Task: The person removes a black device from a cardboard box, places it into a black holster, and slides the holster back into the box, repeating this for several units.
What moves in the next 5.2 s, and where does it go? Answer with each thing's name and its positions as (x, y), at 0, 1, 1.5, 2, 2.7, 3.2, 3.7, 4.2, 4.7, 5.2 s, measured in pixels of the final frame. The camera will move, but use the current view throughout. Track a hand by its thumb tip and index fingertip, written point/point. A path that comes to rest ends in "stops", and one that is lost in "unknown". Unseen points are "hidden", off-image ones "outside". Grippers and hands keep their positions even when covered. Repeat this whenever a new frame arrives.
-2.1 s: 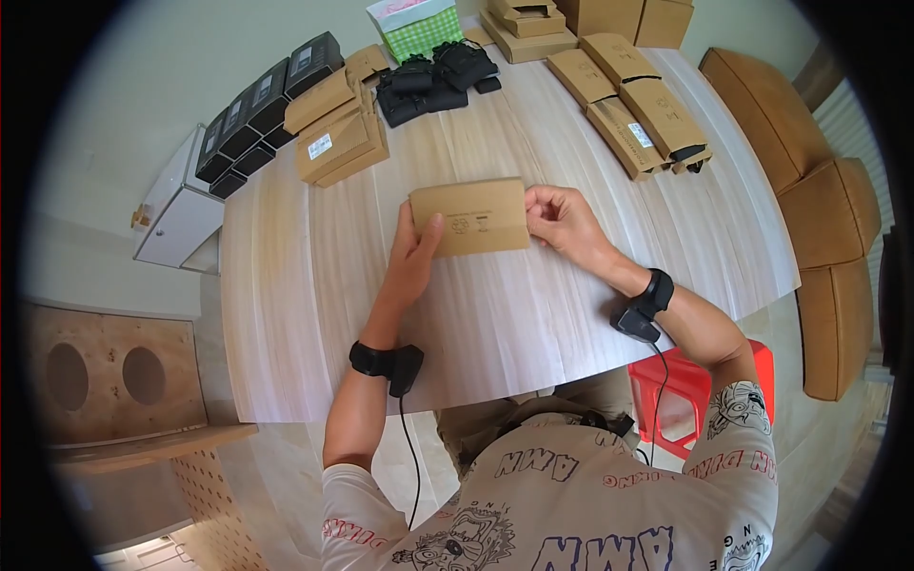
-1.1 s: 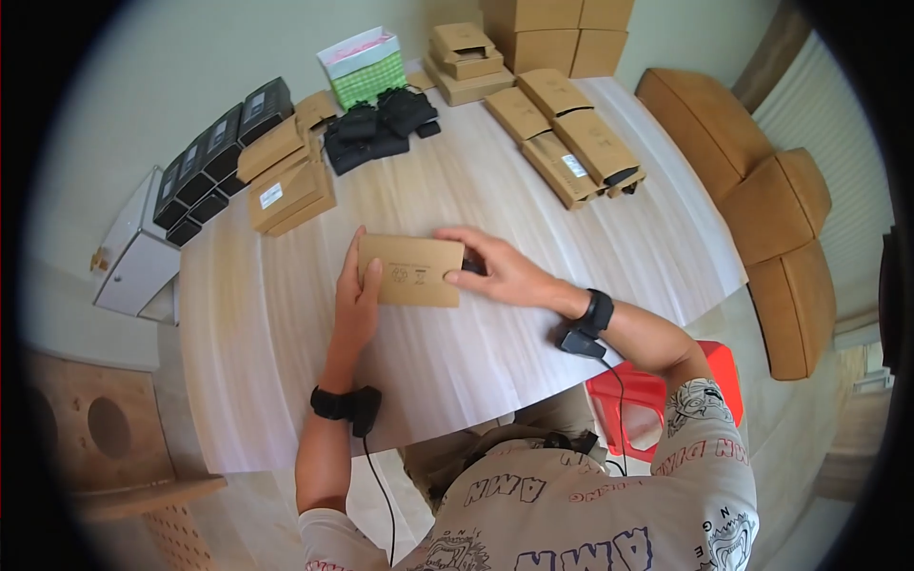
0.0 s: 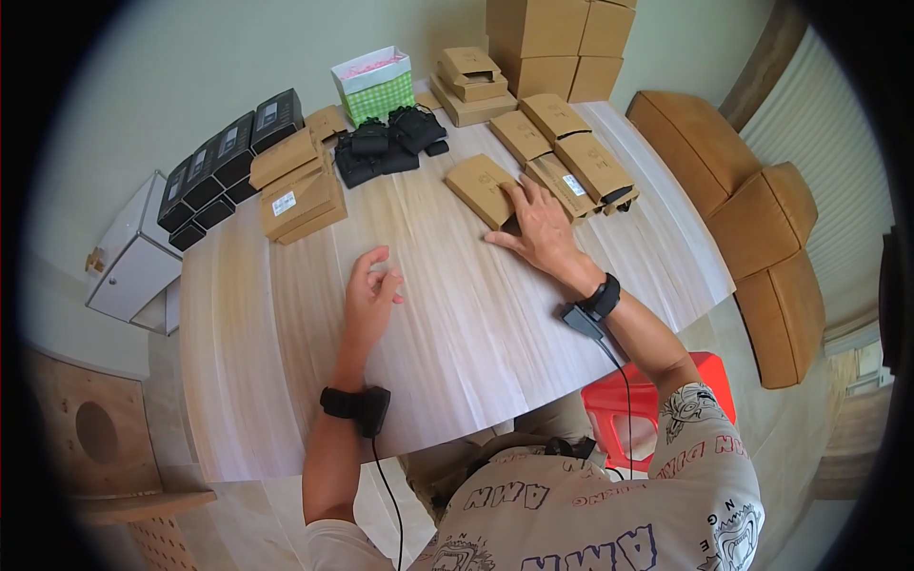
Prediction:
brown cardboard box with printed symbols: (483, 188) (489, 139) (493, 143) (493, 143) (493, 143) (493, 143) (495, 142) (467, 221) (452, 277) (453, 279)
right hand: (494, 235)/(508, 182) (482, 177)/(505, 145) (555, 215)/(552, 178) (573, 201)/(578, 166) (597, 183)/(619, 157) (475, 241)/(473, 230) (498, 175)/(515, 147) (502, 245)/(488, 208) (497, 266)/(482, 265) (493, 273)/(487, 279)

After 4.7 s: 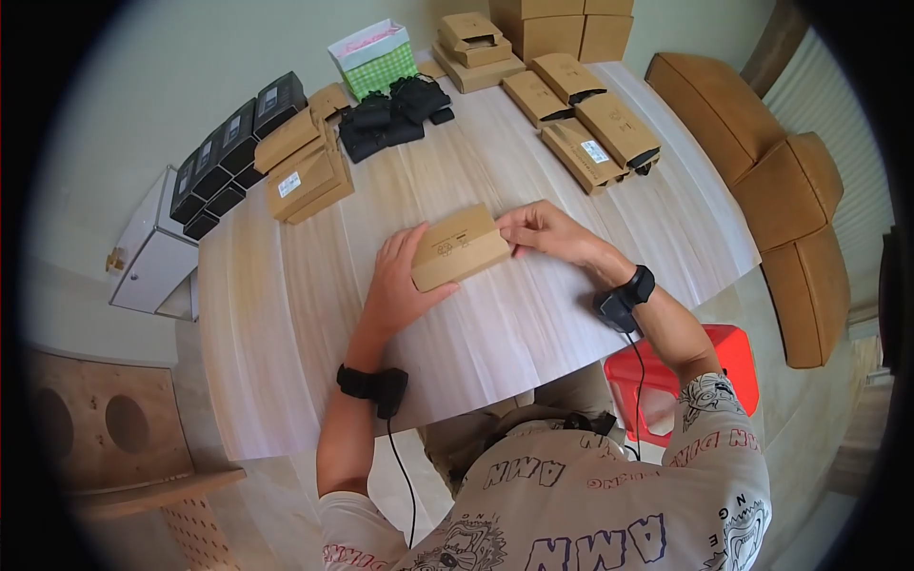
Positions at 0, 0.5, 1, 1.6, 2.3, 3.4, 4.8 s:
brown cardboard box with printed symbols: (458, 247) (459, 249) (462, 246) (460, 240) (487, 116) (500, 107) (500, 107)
brown cardboard box with white label: (303, 180) (303, 180) (303, 180) (303, 180) (303, 180) (303, 180) (405, 246)
black holster with cord: (418, 97) (418, 97) (418, 97) (418, 97) (418, 97) (418, 97) (460, 151)
left hand: (451, 285)/(426, 223) (450, 285)/(426, 223) (449, 278)/(438, 226) (433, 268)/(423, 224) (440, 270)/(428, 230) (359, 219)/(332, 184) (420, 276)/(381, 224)
right hand: (505, 233)/(491, 234) (501, 241)/(496, 247) (500, 250)/(491, 257) (496, 270)/(489, 218) (489, 153)/(501, 115) (464, 195)/(461, 185) (489, 137)/(484, 141)

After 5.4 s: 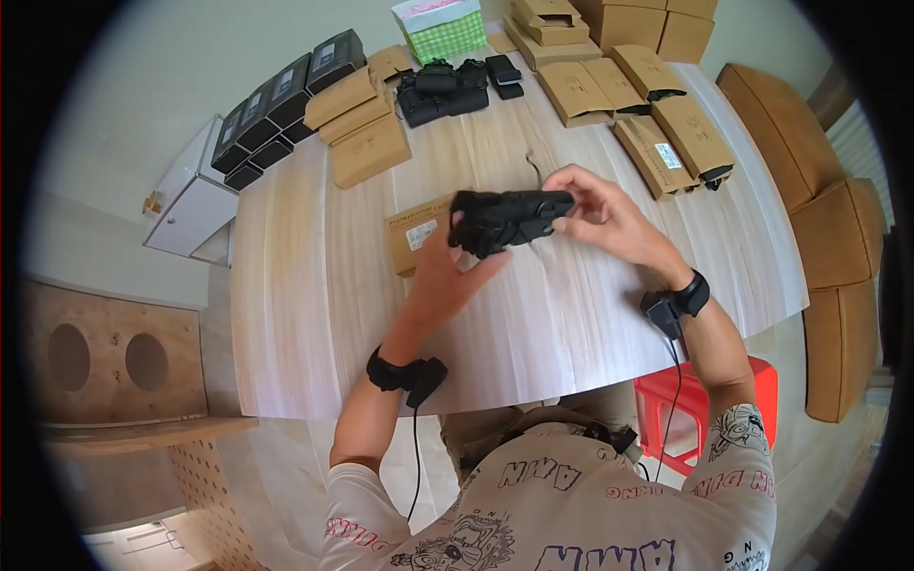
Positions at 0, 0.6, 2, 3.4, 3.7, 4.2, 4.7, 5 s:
brown cardboard box with white label: (428, 233) (428, 233) (488, 245) (493, 252) (498, 256) (503, 252) (496, 244) (498, 239)
black holster with cord: (510, 218) (518, 226) (577, 249) (587, 261) (587, 264) (582, 259) (560, 242) (545, 234)
left hand: (503, 256)/(475, 198) (507, 248)/(495, 206) (488, 286)/(474, 210) (488, 292)/(482, 216) (492, 295)/(489, 220) (499, 291)/(489, 219) (496, 281)/(480, 212) (497, 275)/(477, 208)
right hand: (563, 223)/(545, 188) (533, 243)/(529, 205) (560, 230)/(548, 214) (562, 254)/(567, 238) (562, 260)/(563, 242) (562, 243)/(567, 222) (568, 219)/(567, 210) (544, 225)/(541, 217)

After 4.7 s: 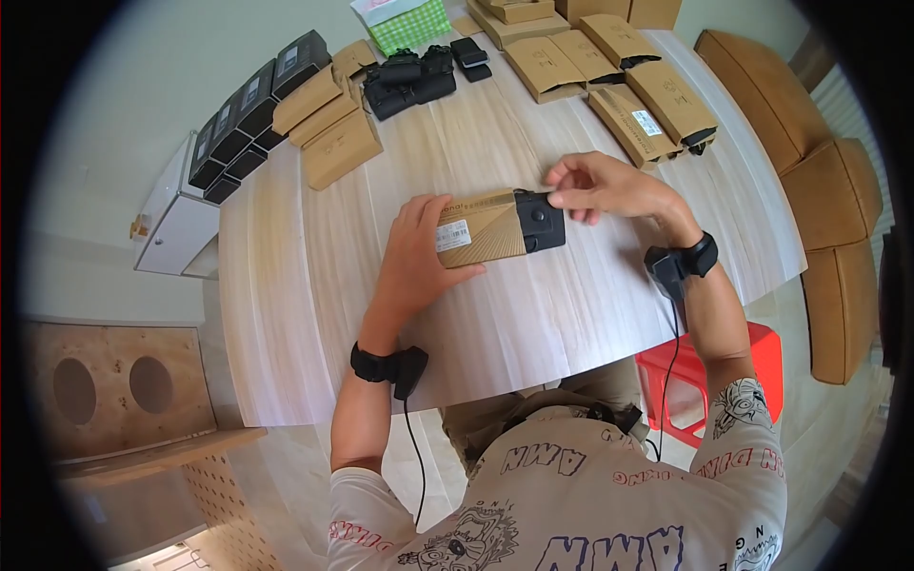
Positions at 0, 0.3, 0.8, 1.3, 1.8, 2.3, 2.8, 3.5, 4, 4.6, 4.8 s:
brown cardboard box with white label: (473, 230) (474, 224) (478, 221) (465, 201) (454, 206) (509, 168) (572, 130) (585, 116) (593, 126) stops
black holster with cord: (538, 221) (522, 215) (527, 214) (522, 203) (509, 210) hidden hidden hidden hidden hidden hidden
brown cardboard box with printed symbols: (306, 98) (306, 98) (306, 98) (306, 98) (306, 98) (306, 98) (306, 98) (306, 98) (306, 98) (319, 95) (336, 100)
left hand: (477, 268)/(453, 199) (478, 262)/(449, 194) (478, 261)/(448, 184) (439, 213)/(410, 179) (423, 203)/(405, 178) (435, 208)/(425, 184) (438, 213)/(430, 187) (441, 218)/(431, 189) (373, 162)/(353, 134) (331, 114)/(302, 96) (353, 130)/(325, 90)
right hand: (545, 196)/(544, 187) (521, 205)/(518, 198) (521, 192)/(514, 180) (522, 188)/(509, 171) (511, 221)/(498, 178) (535, 216)/(545, 154) (566, 174)/(569, 119) (570, 150)/(588, 104) (515, 194)/(509, 182) (517, 186)/(512, 178) (518, 184)/(512, 176)

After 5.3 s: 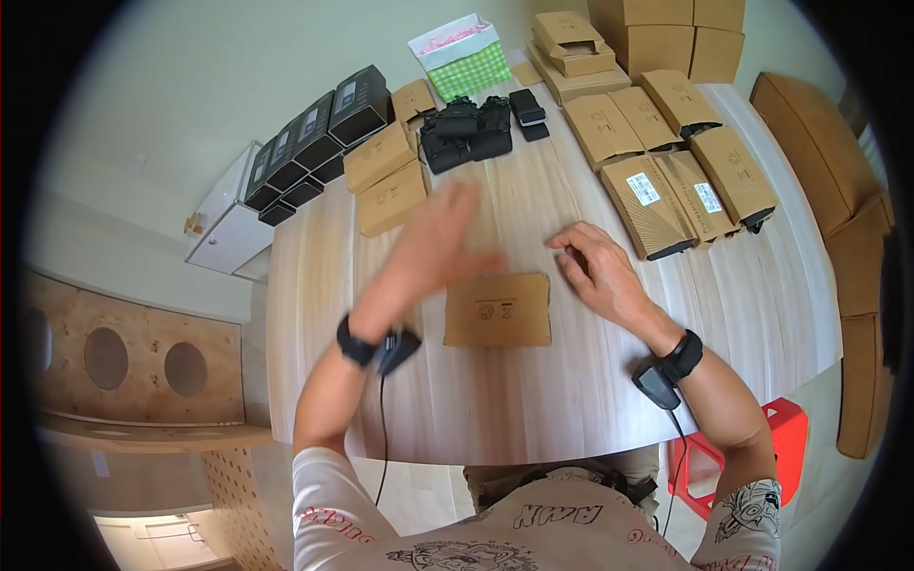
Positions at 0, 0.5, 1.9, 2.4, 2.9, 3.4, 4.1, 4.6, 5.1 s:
brown cardboard box with printed symbols: (497, 310) (497, 310) (475, 284) (504, 299) (526, 296) (519, 258) (533, 250) (513, 250) (524, 271)
black holster with metal ring: (456, 123) (457, 118) (565, 288) (573, 297) (566, 274) (578, 250) hidden hidden hidden
left hand: (495, 260)/(476, 186) (456, 134)/(459, 103) (480, 325)/(458, 254) (501, 335)/(491, 268) (531, 329)/(505, 262) (508, 288)/(463, 242) (503, 293)/(468, 247) (468, 270)/(457, 238) (476, 270)/(475, 243)
right hand: (568, 257)/(560, 246) (568, 260)/(563, 253) (565, 288)/(554, 279) (560, 276)/(557, 245) (539, 298)/(562, 234) (551, 283)/(575, 213) (565, 251)/(566, 222) (562, 263)/(572, 218) (545, 326)/(535, 248)

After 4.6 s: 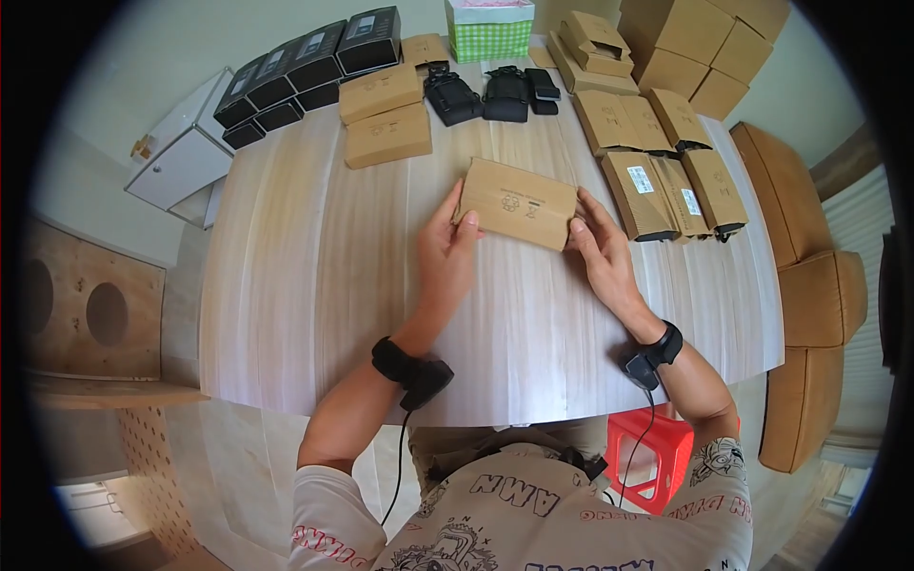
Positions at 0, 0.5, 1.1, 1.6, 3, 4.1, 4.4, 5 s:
brown cardboard box with printed symbols: (518, 204) (527, 226) (667, 172) (673, 174) (677, 182) stops
brown cardboard box with printed symbols: (387, 136) (387, 136) (387, 136) (387, 136) (423, 189) (484, 235) (490, 240) (495, 240)
small black pouch: (543, 87) (543, 87) (543, 87) (543, 87) (543, 98) (537, 224) (545, 238) hidden
left hand: (474, 213)/(464, 181) (481, 214)/(480, 190) (492, 226)/(494, 206) (495, 231)/(494, 209) (429, 222)/(403, 166) (484, 272)/(469, 199) (486, 277)/(478, 203) (487, 277)/(478, 202)
right hand: (571, 223)/(578, 188) (543, 281)/(553, 202) (663, 209)/(695, 176) (660, 199)/(696, 162) (543, 121)/(562, 105) (528, 250)/(540, 201) (545, 228)/(539, 214) (520, 266)/(550, 197)

